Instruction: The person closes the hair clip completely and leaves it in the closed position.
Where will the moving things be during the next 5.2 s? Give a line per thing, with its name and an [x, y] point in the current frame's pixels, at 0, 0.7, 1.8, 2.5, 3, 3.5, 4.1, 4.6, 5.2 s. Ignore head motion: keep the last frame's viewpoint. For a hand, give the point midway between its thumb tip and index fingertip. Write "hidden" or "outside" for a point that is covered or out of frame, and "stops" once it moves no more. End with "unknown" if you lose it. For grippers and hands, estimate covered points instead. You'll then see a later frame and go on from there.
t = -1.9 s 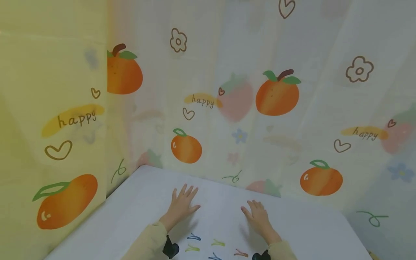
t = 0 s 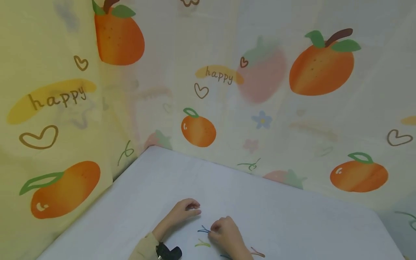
left hand: [197, 207] [197, 210] [202, 223] [202, 225] [201, 224] [200, 224] [204, 226] [205, 224] [204, 220]
right hand: [206, 231] [212, 228] [210, 228] [210, 228] [209, 228] [206, 229] [209, 228] [207, 231] [203, 244]

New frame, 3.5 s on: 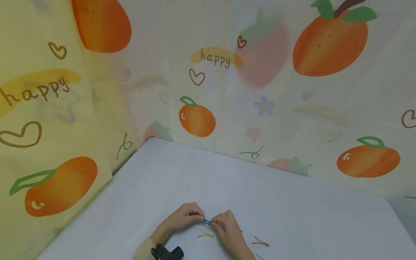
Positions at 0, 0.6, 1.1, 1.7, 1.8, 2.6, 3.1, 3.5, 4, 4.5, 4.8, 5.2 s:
left hand: [201, 217] [205, 219] [206, 216] [204, 213] [204, 214] [203, 227] [201, 227] [200, 229] [200, 229] [202, 228] [202, 228] [199, 230]
right hand: [206, 222] [211, 221] [208, 224] [204, 236] [206, 234] [209, 228] [209, 227] [207, 229] [205, 236] stops

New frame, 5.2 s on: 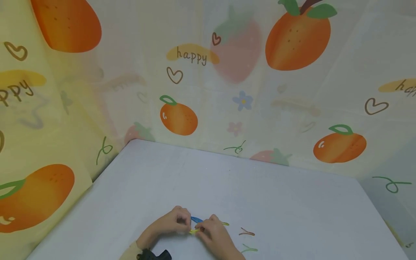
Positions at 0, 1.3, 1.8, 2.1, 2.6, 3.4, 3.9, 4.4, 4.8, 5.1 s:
left hand: [185, 228] [190, 231] [189, 230] [189, 227] [212, 218] [214, 223] stops
right hand: [192, 230] [198, 221] [221, 221] stops

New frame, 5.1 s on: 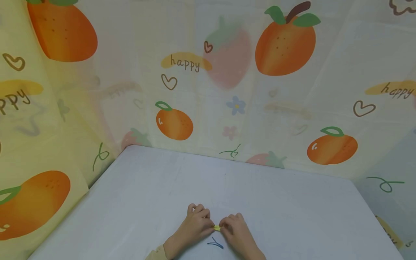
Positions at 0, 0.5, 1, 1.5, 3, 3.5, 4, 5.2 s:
left hand: [211, 227] [210, 227] [210, 228] [211, 227] [210, 241] [213, 243] stops
right hand: [216, 226] [216, 227] [214, 243] stops

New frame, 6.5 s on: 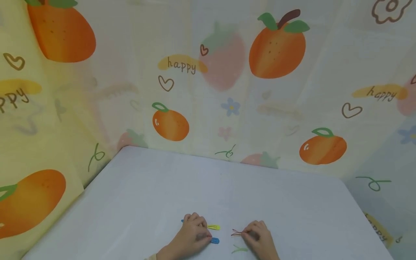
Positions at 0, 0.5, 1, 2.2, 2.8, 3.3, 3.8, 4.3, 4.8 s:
left hand: [209, 237] [228, 232] stops
right hand: [238, 232] [238, 232] [238, 231] [238, 231] [236, 230] [237, 229] [236, 230] [236, 234] [239, 246]

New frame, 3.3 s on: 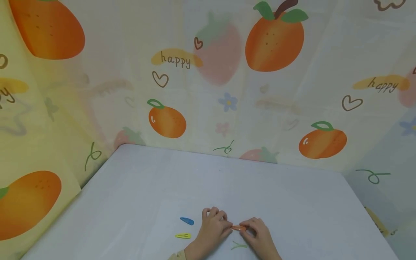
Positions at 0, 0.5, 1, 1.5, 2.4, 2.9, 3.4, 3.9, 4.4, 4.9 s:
left hand: [229, 226] [230, 228] [230, 229] [229, 228] [230, 240] [229, 240] [233, 243] stops
right hand: [235, 226] [235, 227] [235, 231] [238, 243] [236, 239] [237, 239] [237, 240] [239, 239] [239, 237] [236, 240]

